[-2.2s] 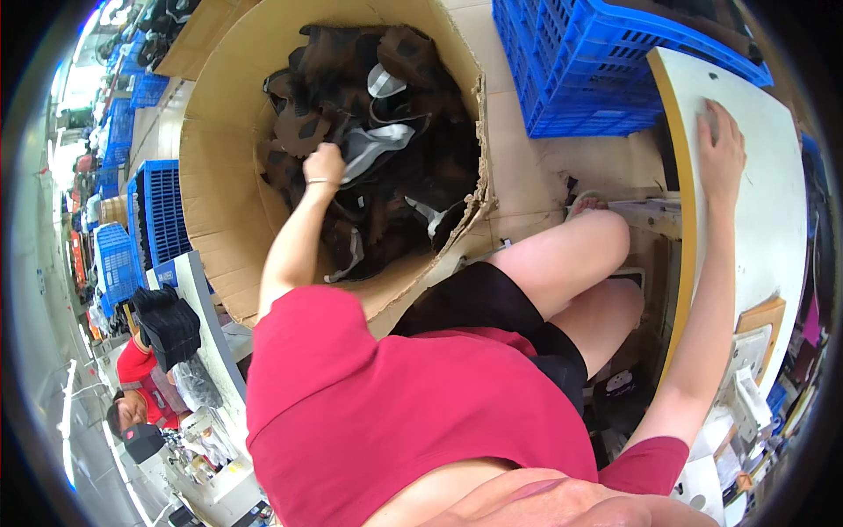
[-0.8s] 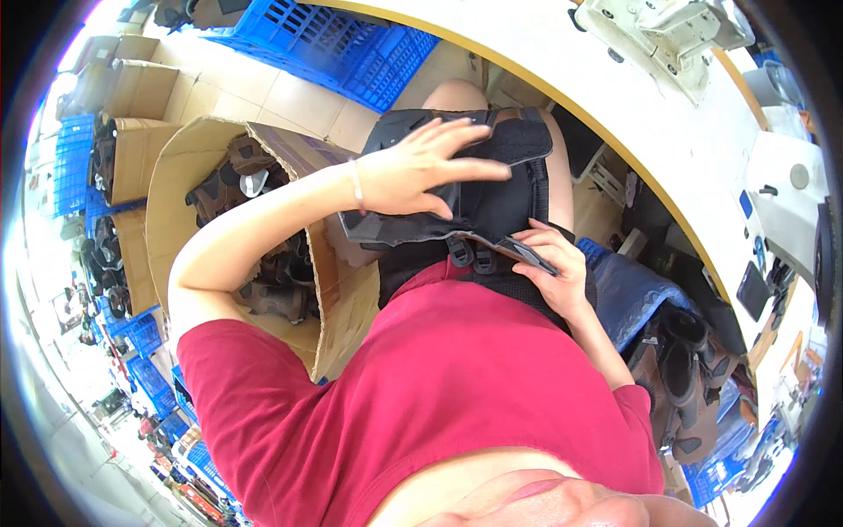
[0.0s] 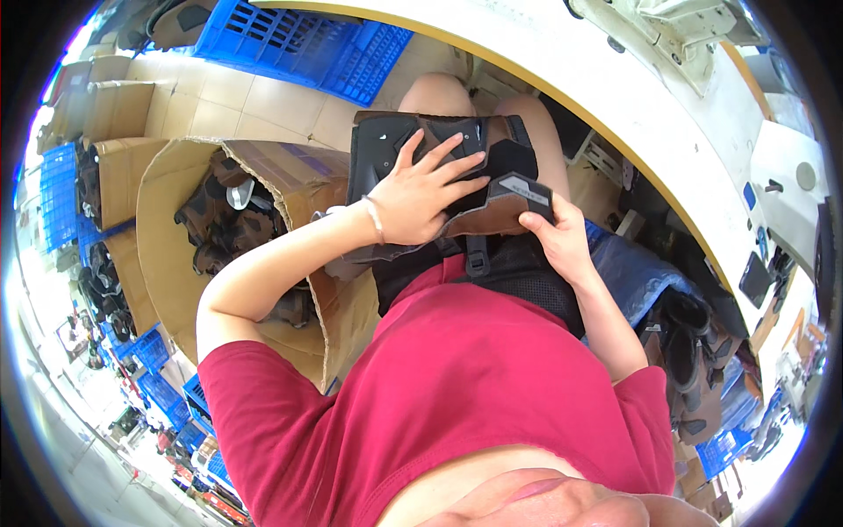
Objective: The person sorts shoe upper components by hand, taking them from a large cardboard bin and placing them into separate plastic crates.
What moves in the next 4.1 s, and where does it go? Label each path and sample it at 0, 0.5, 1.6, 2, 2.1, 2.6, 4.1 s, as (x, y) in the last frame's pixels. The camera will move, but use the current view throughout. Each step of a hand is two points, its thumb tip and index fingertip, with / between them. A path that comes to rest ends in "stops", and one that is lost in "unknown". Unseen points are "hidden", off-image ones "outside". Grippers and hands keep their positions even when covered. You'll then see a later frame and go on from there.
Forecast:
brown and black boot upper: (454, 182) (446, 174) (447, 180) (452, 176) (452, 176) (446, 172) outside
left hand: (444, 202)/(484, 174) (441, 197)/(454, 138) (447, 221)/(438, 184) (450, 212)/(439, 198) (450, 211)/(440, 198) (442, 200)/(425, 199) (197, 231)/(197, 223)
right hand: (517, 216)/(516, 199) (521, 168)/(517, 157) (518, 173)/(525, 167) (525, 198)/(529, 190) (526, 187)/(526, 179) (509, 175)/(511, 169) unknown

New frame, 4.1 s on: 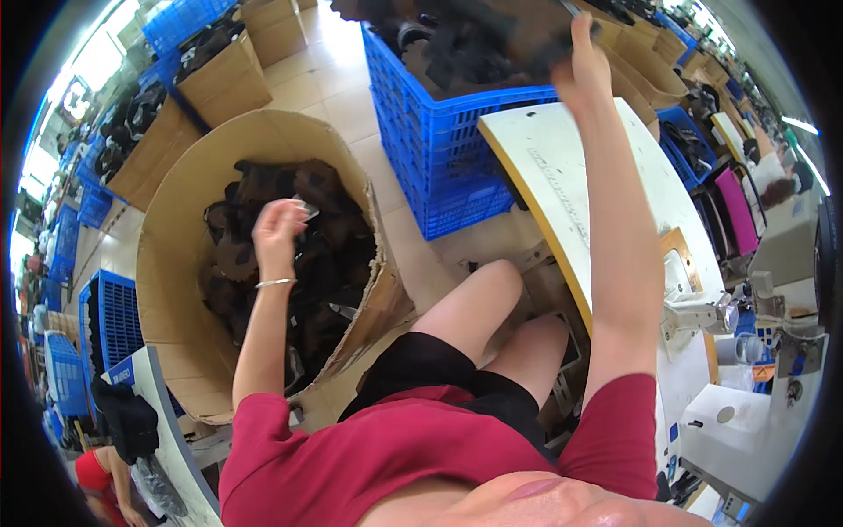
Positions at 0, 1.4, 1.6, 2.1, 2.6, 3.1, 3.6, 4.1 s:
brown and black boot upper: hidden (300, 240) (407, 285) (505, 349) (503, 340) (496, 331) stops
left hand: (294, 208)/(298, 203) (248, 300)/(237, 274) (328, 380)/(330, 353) (487, 362)/(486, 361) (467, 332)/(468, 323) (456, 321)/(463, 308) (449, 316)/(455, 309) (447, 311)/(450, 309)
right hand: (590, 29)/(574, 35) (455, 214)/(451, 186) (399, 346)/(397, 306) (482, 394)/(483, 385) (481, 379)/(492, 375) (492, 346)/(503, 348) (494, 349)/(508, 349) (493, 340)/(510, 333)

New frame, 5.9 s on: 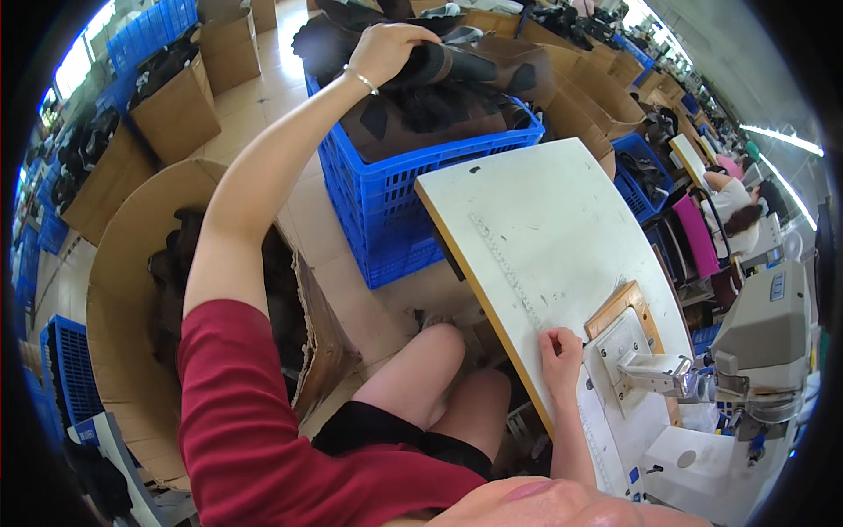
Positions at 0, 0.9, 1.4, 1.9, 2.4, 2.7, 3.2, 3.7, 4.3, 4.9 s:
brown and black boot upper: (441, 63) (417, 96) hidden hidden hidden hidden hidden hidden hidden hidden
brown and black boot upper with white lining: hidden hidden (279, 378) (274, 350) (280, 340) (427, 411) (448, 394) (426, 396) (439, 410) (445, 415)
left hand: (413, 37)/(428, 33) (375, 79)/(374, 62) (292, 348)/(289, 357) (260, 317)/(255, 321) (189, 323)/(209, 303) (400, 385)/(417, 368) (345, 394)/(392, 377) (336, 383)/(338, 382) (349, 447)/(327, 439) (413, 423)/(464, 432)
right hand: (543, 337)/(546, 341) (545, 334)/(546, 341) (335, 491)/(323, 502) (312, 519)/outside (463, 399)/(503, 362) (504, 435)/(528, 394) (484, 428)/(509, 395) (450, 415)/(448, 385) (450, 453)/(438, 441) (478, 489)/(466, 471)

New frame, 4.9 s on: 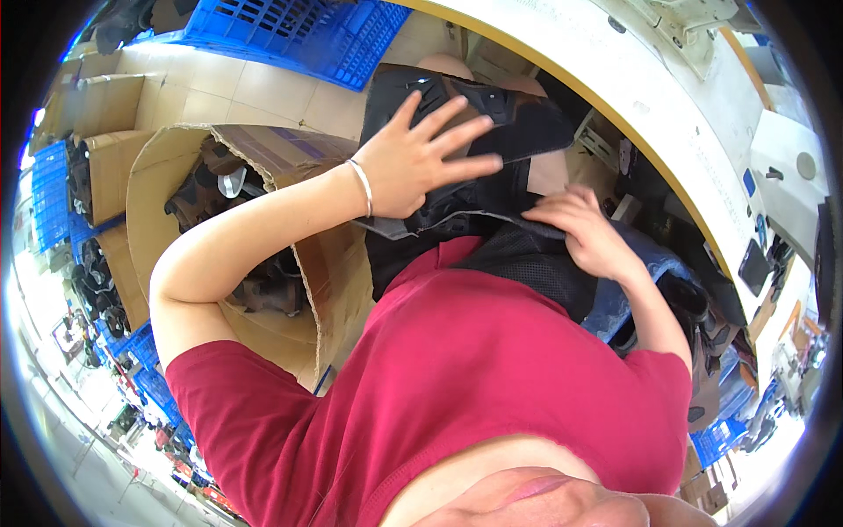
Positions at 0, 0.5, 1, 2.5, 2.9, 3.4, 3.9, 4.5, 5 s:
brown and black boot upper with white lining: (461, 152) (464, 145) (454, 151) (413, 167) hidden hidden hidden hidden hidden
black and brown boot upper with pale gray lining: (232, 182) (232, 182) (232, 182) (232, 182) (232, 182) (232, 182) (229, 174) (157, 232) (93, 289)
left hand: (425, 181)/(489, 160) (421, 189)/(473, 178) (479, 155)/(509, 87) (407, 144)/(425, 70) (185, 232)/(185, 222) (308, 234)/(308, 239) (235, 179)/(245, 181) (157, 246)/(162, 237) unknown
right hand: (556, 234)/(527, 213) (534, 185)/(544, 173) (535, 180)/(537, 176) (514, 126)/(501, 114) unknown

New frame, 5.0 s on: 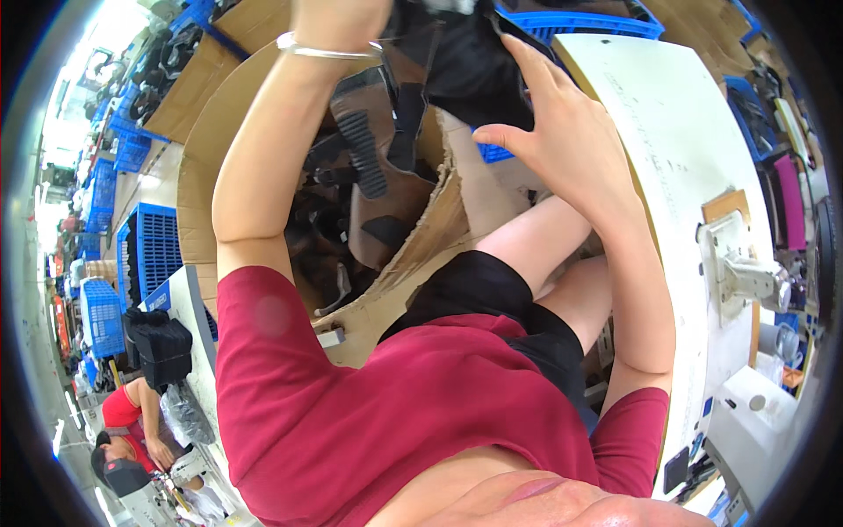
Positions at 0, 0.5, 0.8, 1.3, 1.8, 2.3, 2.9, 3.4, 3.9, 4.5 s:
black and brown boot upper with pale gray lining: (461, 59) (516, 103) (550, 119) (520, 97) (669, 82) (685, 142) stops
brown and black boot upper with buckle straps: (375, 165) (415, 173) (432, 180) (362, 157) (330, 50) (586, 286) (573, 301) (581, 301) (581, 289) (575, 273)
left hand: outside (610, 83)/(590, 84) (524, 58)/(525, 44) (303, 124)/(292, 125) (104, 102)/(107, 100) (504, 272)/(507, 271) (558, 307)/(557, 295) (565, 244)/(571, 252) (548, 264)/(548, 256) (550, 253)/(554, 235)
right hand: (494, 131)/(534, 42) (535, 130)/(541, 98) (580, 109)/(581, 116) (611, 85)/(602, 93) (765, 82)/(759, 82) (666, 268)/(690, 233) (583, 387)/(589, 386) (553, 343)/(563, 319) (569, 315)/(579, 315) (560, 291)/(582, 304)

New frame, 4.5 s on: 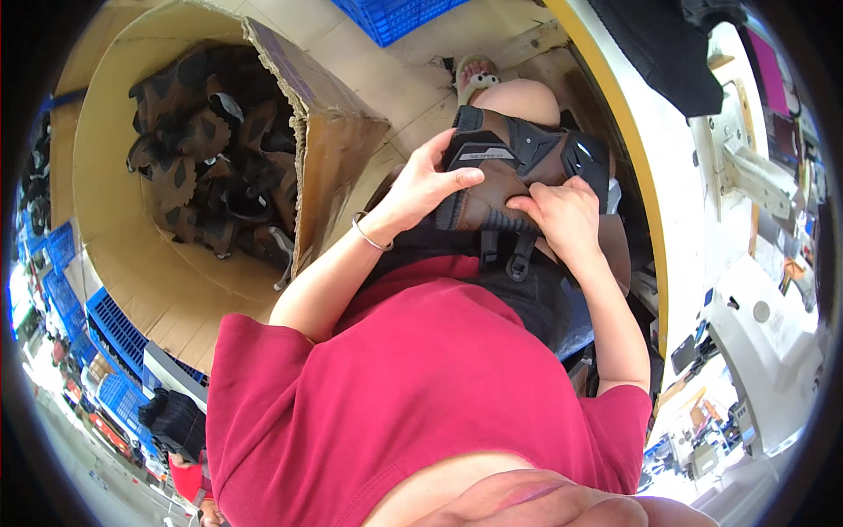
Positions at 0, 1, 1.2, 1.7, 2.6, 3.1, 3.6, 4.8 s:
brown and black boot upper with buckle straps: (524, 178) (514, 176) (519, 170) outside hidden hidden hidden hidden
left hand: (481, 170)/(480, 134) (450, 139)/(459, 139) (466, 135)/(463, 130) unknown
right hand: (511, 203)/(543, 208) (521, 200)/(553, 190) (517, 194)/(549, 181) (661, 168)/(671, 175) (653, 162)/(660, 169) (644, 170)/(650, 179) (639, 180)/(653, 186) (646, 189)/(653, 191)

